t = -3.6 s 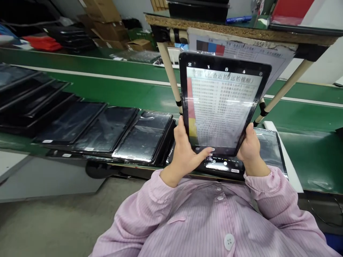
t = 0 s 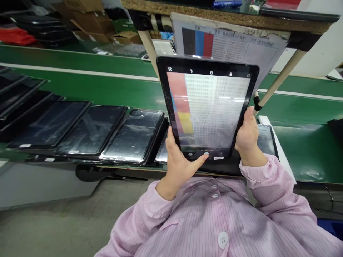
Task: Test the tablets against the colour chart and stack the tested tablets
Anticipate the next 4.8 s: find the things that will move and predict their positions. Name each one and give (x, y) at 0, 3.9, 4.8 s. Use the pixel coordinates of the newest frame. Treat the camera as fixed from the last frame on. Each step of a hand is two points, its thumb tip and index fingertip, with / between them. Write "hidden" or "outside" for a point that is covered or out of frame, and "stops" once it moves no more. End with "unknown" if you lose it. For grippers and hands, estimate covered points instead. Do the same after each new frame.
black tablet: (206, 109) (206, 113) (264, 152)
left hand: (206, 154)/(169, 125) (174, 141)/(170, 123) (254, 159)/(246, 141)
right hand: (250, 103)/(226, 96) (263, 97)/(234, 80) (295, 131)/(280, 126)

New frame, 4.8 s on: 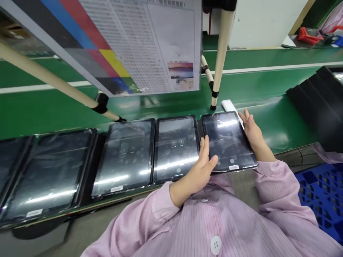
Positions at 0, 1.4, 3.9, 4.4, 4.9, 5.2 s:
black tablet: (228, 141) (218, 138) (218, 138) (218, 138) (218, 138) hidden
black tablet: outside outside outside outside hidden (82, 168)
black tablet: outside outside outside outside (38, 180) (164, 152)
black tablet: (53, 173) (53, 173) (83, 168) (42, 168) (145, 153) (217, 143)
left hand: (214, 154)/(207, 135) (122, 164)/(132, 154) outside unknown
right hand: (252, 111)/(243, 107) (194, 150)/(190, 146) (52, 155)/(106, 142) (49, 155)/(83, 130) (168, 148)/(177, 118) (239, 139)/(248, 119)

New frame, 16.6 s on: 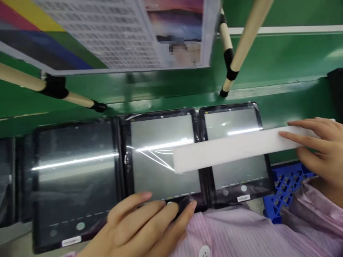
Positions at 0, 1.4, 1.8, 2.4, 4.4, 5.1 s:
white foam strip: (247, 146) (237, 149) (249, 150) (271, 153) hidden (216, 190)
right hand: (297, 141)/(280, 136) (290, 141)/(274, 135) unknown

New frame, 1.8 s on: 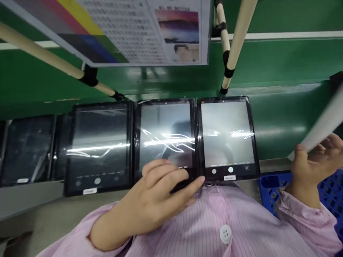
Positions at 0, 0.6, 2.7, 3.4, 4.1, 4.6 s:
black tablet: (100, 146) (100, 146) outside outside hidden hidden
white foam strip: (237, 138) (255, 140) hidden (199, 162) (192, 128) (184, 100)
left hand: (190, 192)/(200, 183) (175, 193)/(181, 180) outside unknown

